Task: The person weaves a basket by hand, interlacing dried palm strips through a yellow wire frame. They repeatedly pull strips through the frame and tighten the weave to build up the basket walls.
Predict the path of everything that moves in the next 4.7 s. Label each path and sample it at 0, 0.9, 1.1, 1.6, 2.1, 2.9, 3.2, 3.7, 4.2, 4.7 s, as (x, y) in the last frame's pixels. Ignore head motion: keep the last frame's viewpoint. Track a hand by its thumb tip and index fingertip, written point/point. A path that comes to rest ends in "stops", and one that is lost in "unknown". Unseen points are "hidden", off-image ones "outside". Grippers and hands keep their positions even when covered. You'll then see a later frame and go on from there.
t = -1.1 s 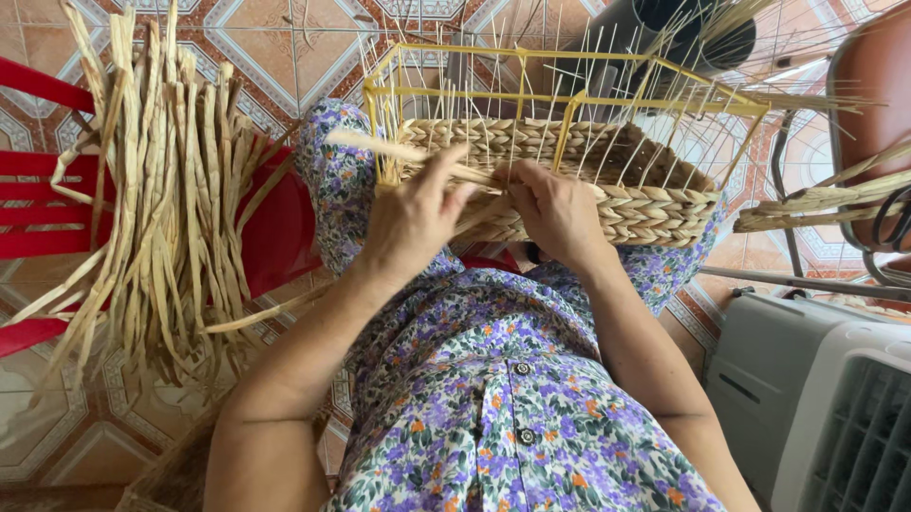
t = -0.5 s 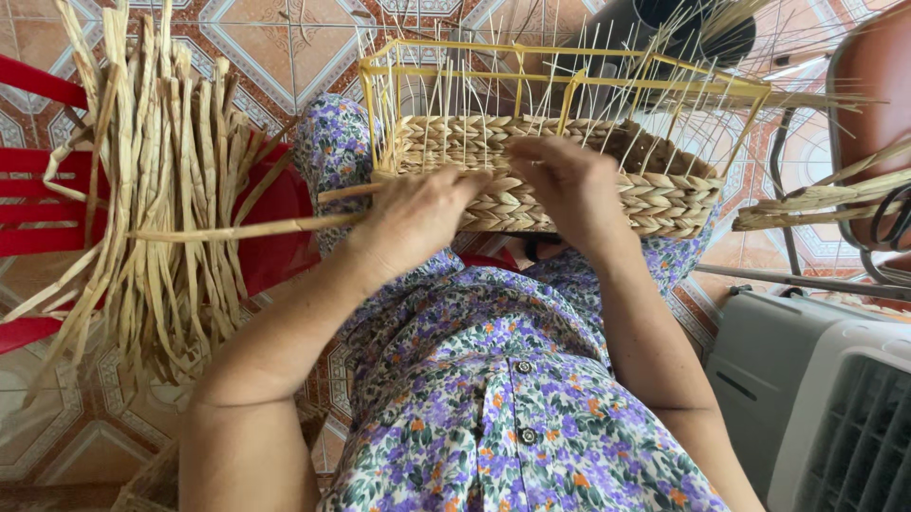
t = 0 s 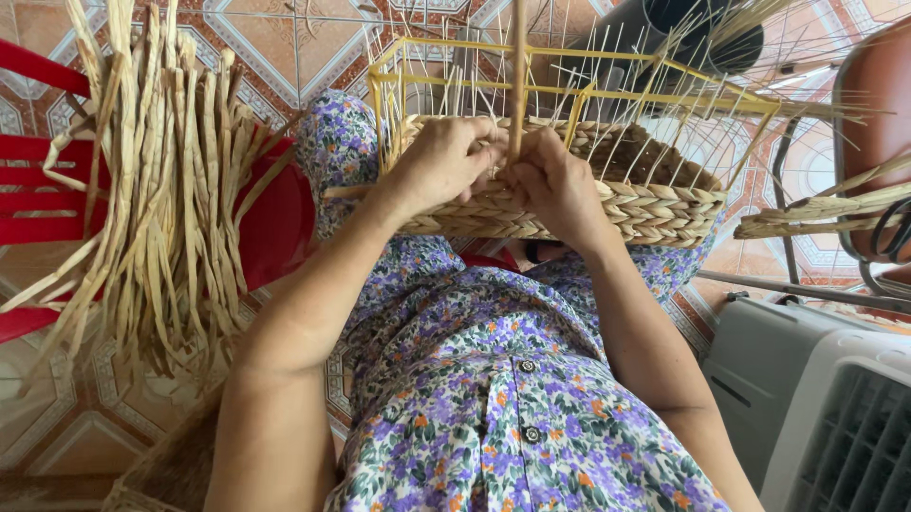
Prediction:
long dried palm strip: (518, 71) (316, 165) (318, 163) (325, 232) (313, 245) (368, 78) (460, 61) (322, 195) (283, 180) (308, 213)
short dried palm strip: (363, 191) (420, 131) (434, 117) hidden hidden hidden hidden hidden hidden (444, 119)
left hand: (499, 155)/(503, 151) (434, 178)/(449, 168) (479, 181)/(455, 164) (484, 186)/(484, 179) (446, 226)/(448, 167) (454, 168)/(438, 156) (464, 145)/(456, 155) (448, 216)/(439, 164) (435, 156)/(409, 135) (453, 169)/(436, 180)
right hand: (517, 158)/(516, 150) (473, 180)/(471, 160) (480, 162)/(484, 152) (493, 164)/(488, 156) (472, 159)/(481, 149) (459, 160)/(463, 151) (482, 157)/(475, 147) (460, 158)/(466, 146) (437, 163)/(437, 149) (455, 151)/(456, 144)

